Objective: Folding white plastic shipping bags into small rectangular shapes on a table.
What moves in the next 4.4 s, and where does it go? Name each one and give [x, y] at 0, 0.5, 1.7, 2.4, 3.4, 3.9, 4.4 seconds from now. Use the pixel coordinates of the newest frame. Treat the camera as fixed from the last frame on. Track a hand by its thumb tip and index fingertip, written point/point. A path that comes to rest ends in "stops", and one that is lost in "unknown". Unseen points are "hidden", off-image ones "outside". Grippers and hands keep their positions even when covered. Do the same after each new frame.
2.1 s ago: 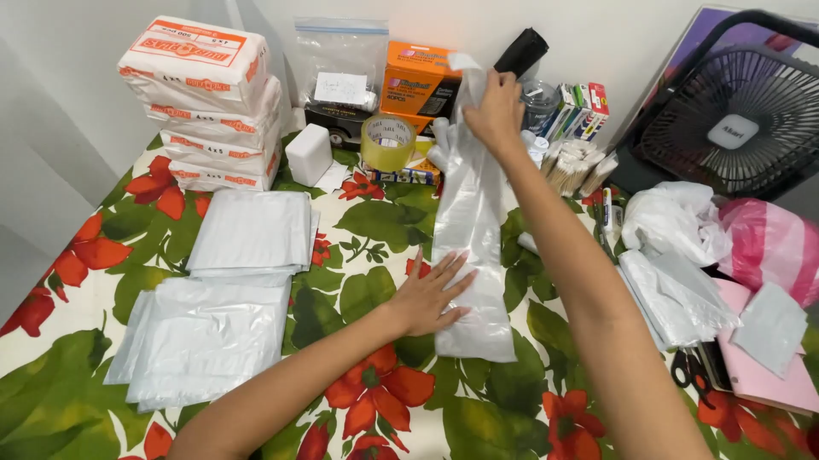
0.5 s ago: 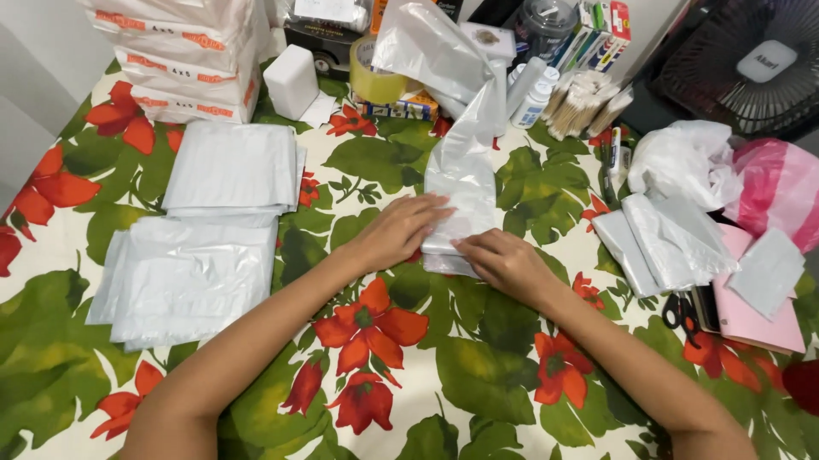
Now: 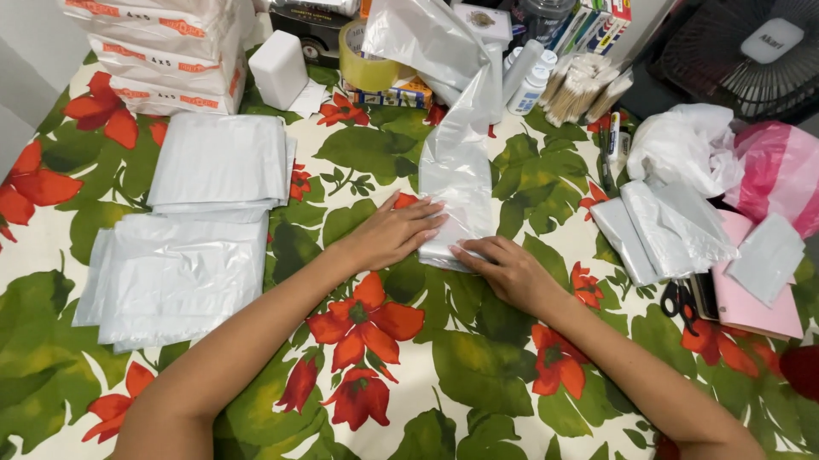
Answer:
left hand: [435, 233]/[445, 222] [446, 282]/[439, 254] [444, 251]/[445, 249] [452, 259]/[445, 248] [432, 245]/[444, 244] [445, 253]/[447, 238] [439, 245]/[435, 237]
right hand: [476, 265]/[458, 255] [472, 274]/[460, 258] [492, 265]/[490, 244] [487, 255]/[490, 249] [474, 256]/[469, 251] [474, 250]/[469, 241] [479, 245]/[478, 238]

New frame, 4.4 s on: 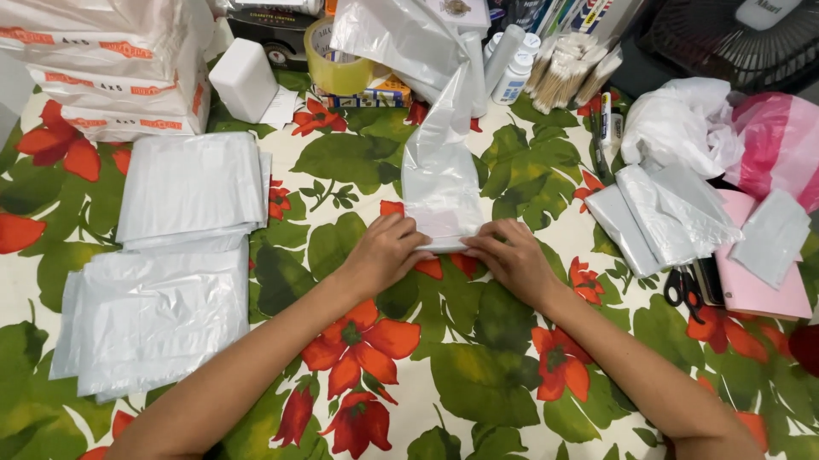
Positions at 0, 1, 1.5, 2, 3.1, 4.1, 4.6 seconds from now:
left hand: [428, 253]/[423, 245] [424, 242]/[418, 241] [423, 236]/[434, 237] [428, 239]/[431, 231] [423, 234]/[436, 222] [427, 231]/[438, 219] [431, 246]/[434, 228]
right hand: [470, 250]/[468, 243] [464, 242]/[472, 228] [464, 231]/[477, 220] [469, 238]/[470, 232] [472, 234]/[477, 225] [472, 232]/[471, 225] [460, 245]/[460, 236]

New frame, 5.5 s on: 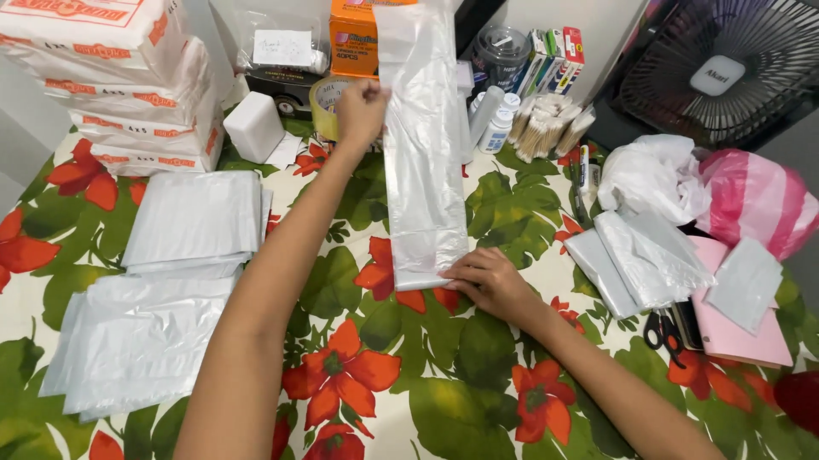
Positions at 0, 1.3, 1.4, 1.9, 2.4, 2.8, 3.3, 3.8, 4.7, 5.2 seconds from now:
long white plastic bag: [424, 151] [412, 169] [414, 169] [410, 174] [407, 170] [414, 173] [419, 181] [419, 182] [421, 186] [421, 190]
left hand: [389, 91]/[387, 99] [421, 299]/[421, 264] [424, 301]/[422, 264] [424, 303]/[423, 261] [409, 294]/[417, 259] [405, 275]/[411, 267] [413, 295]/[417, 276] [407, 279]/[421, 270] [407, 278]/[418, 270] [414, 297]/[422, 276]
right hand: [451, 286]/[442, 275] [474, 281]/[475, 245] [477, 295]/[482, 250] [458, 299]/[455, 261] [452, 283]/[444, 269] [458, 279]/[458, 268] [460, 273]/[464, 264] [454, 282]/[456, 272] [455, 278]/[458, 269] [455, 270]/[463, 264]

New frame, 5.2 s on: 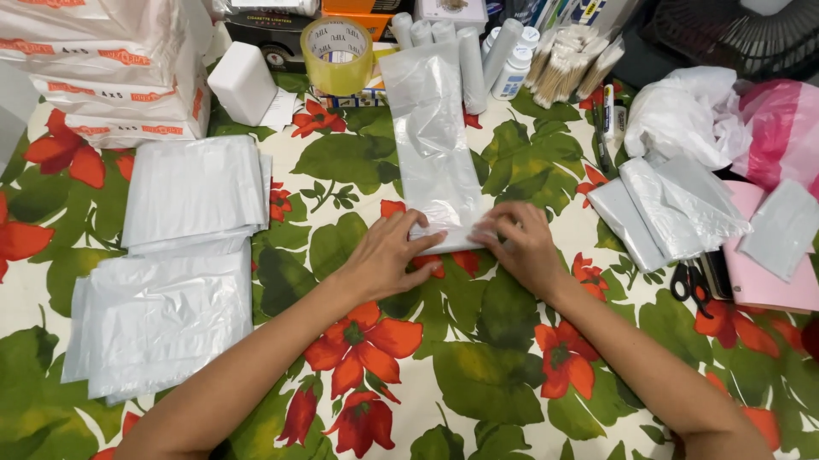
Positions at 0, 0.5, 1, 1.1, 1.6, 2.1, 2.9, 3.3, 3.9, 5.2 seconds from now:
long white plastic bag: [434, 147] [440, 150] [442, 153] [443, 153] [440, 151] [435, 157] [440, 165] [438, 168] [437, 168] [438, 184]
left hand: [433, 263]/[439, 240] [426, 245]/[437, 237] [421, 238]/[440, 229] [418, 240]/[438, 233] [424, 242]/[433, 230] [411, 239]/[436, 231] [422, 244]/[430, 233] stops

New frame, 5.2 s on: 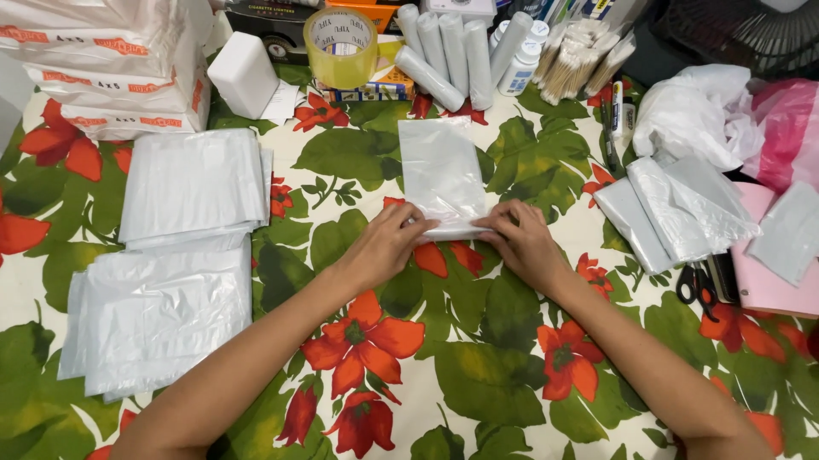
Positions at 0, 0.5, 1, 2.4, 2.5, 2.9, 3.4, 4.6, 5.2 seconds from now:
long white plastic bag: [443, 180] [451, 186] [446, 185] [440, 189] [441, 189] [441, 193] [438, 190] [445, 193] [445, 197]
left hand: [423, 239]/[433, 229] [430, 252]/[445, 231] [427, 265]/[442, 226] [422, 244]/[429, 233] [422, 241]/[427, 230] [418, 235]/[428, 232] [417, 244]/[426, 225] [419, 233]/[430, 223] [419, 230]/[431, 220]
right hand: [483, 231]/[479, 223] [495, 220]/[499, 199] [484, 260]/[494, 210] [481, 241]/[475, 230] [480, 238]/[479, 224] [477, 234]/[486, 217] [477, 236]/[475, 226] [474, 233]/[475, 223] [476, 221]/[484, 206]

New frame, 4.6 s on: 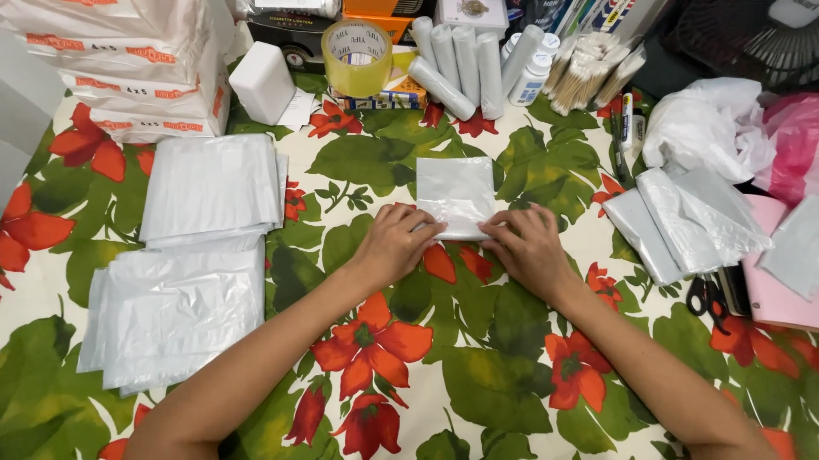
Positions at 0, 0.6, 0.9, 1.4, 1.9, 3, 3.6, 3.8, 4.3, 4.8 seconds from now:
long white plastic bag: [456, 201] [456, 204] [454, 204] [456, 214] [457, 215] [458, 221] [461, 220] [460, 222] [462, 227] [455, 228]
right hand: [483, 240]/[484, 230] [485, 228]/[494, 214] [483, 237]/[486, 227] [488, 233]/[493, 222] [487, 238]/[490, 227] [489, 227]/[495, 218] [486, 233]/[488, 224] [488, 232]/[488, 223] [488, 227]/[490, 213] [483, 233]/[481, 225]

